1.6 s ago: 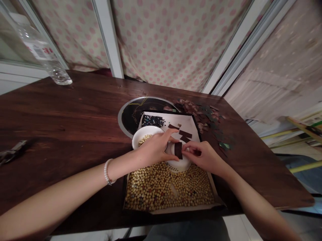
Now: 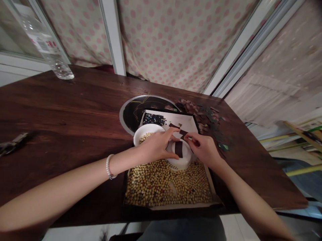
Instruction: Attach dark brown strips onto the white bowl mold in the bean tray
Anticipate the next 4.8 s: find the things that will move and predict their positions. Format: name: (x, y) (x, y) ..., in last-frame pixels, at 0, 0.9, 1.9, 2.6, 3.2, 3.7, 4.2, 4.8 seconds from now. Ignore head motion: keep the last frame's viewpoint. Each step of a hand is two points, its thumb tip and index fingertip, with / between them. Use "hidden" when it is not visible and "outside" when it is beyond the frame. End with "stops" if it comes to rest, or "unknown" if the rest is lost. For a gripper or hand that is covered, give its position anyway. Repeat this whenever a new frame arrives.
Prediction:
right hand: (185, 146)/(182, 145) (176, 145)/(173, 144) (170, 201)/(160, 203) (173, 197)/(168, 205) (186, 150)/(184, 143) (184, 152)/(180, 144) (186, 150)/(180, 142) (186, 154)/(182, 139)

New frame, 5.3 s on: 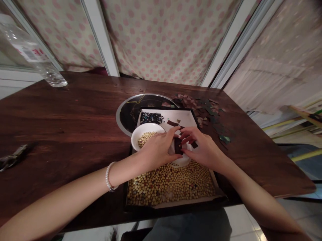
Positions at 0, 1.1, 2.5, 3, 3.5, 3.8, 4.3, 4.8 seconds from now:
left hand: (180, 156)/(180, 129) (182, 154)/(179, 133) (181, 156)/(179, 137) stops
right hand: (185, 149)/(181, 133) (183, 197)/(183, 204) (184, 142)/(179, 144) (188, 140)/(179, 137) (188, 198)/(180, 203) (178, 195)/(173, 195) (179, 195)/(177, 201) (185, 142)/(180, 142)

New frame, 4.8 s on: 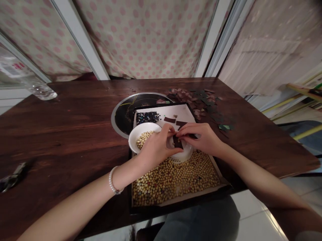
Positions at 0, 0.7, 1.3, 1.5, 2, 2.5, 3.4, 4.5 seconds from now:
left hand: (181, 151)/(175, 134) (181, 151)/(174, 131) (181, 151)/(176, 130) (181, 151)/(176, 129) (181, 151)/(176, 130) (181, 151)/(176, 130) (180, 150)/(176, 130) (178, 149)/(171, 126)
right hand: (182, 137)/(177, 138) (181, 142)/(175, 134) (184, 140)/(176, 129) (183, 140)/(177, 130) (183, 139)/(178, 132) (183, 142)/(176, 134) (182, 141)/(184, 139) (173, 138)/(173, 143)

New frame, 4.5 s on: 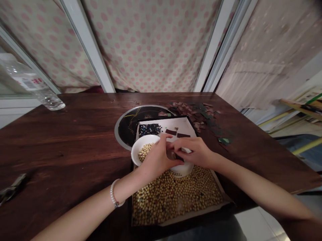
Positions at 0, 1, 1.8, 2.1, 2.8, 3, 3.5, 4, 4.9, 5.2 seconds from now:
right hand: (176, 151)/(177, 156) (178, 157)/(173, 157) (180, 150)/(177, 150) (178, 149)/(176, 151) (182, 148)/(177, 147) (182, 149)/(179, 147) (182, 152)/(181, 150) (182, 154)/(181, 151) (183, 154)/(185, 153) (183, 152)/(184, 151)

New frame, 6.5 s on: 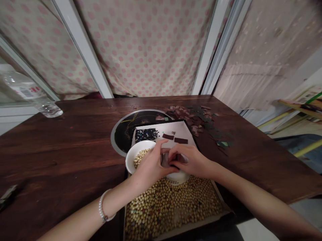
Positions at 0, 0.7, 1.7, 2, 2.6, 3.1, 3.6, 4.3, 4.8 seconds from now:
right hand: (173, 163)/(171, 161) (177, 160)/(176, 156) (178, 156)/(176, 157) (177, 157)/(177, 153) (178, 156)/(180, 153) (179, 157)/(182, 156) (178, 158)/(184, 159) (179, 158)/(181, 157) (179, 158)/(180, 159)

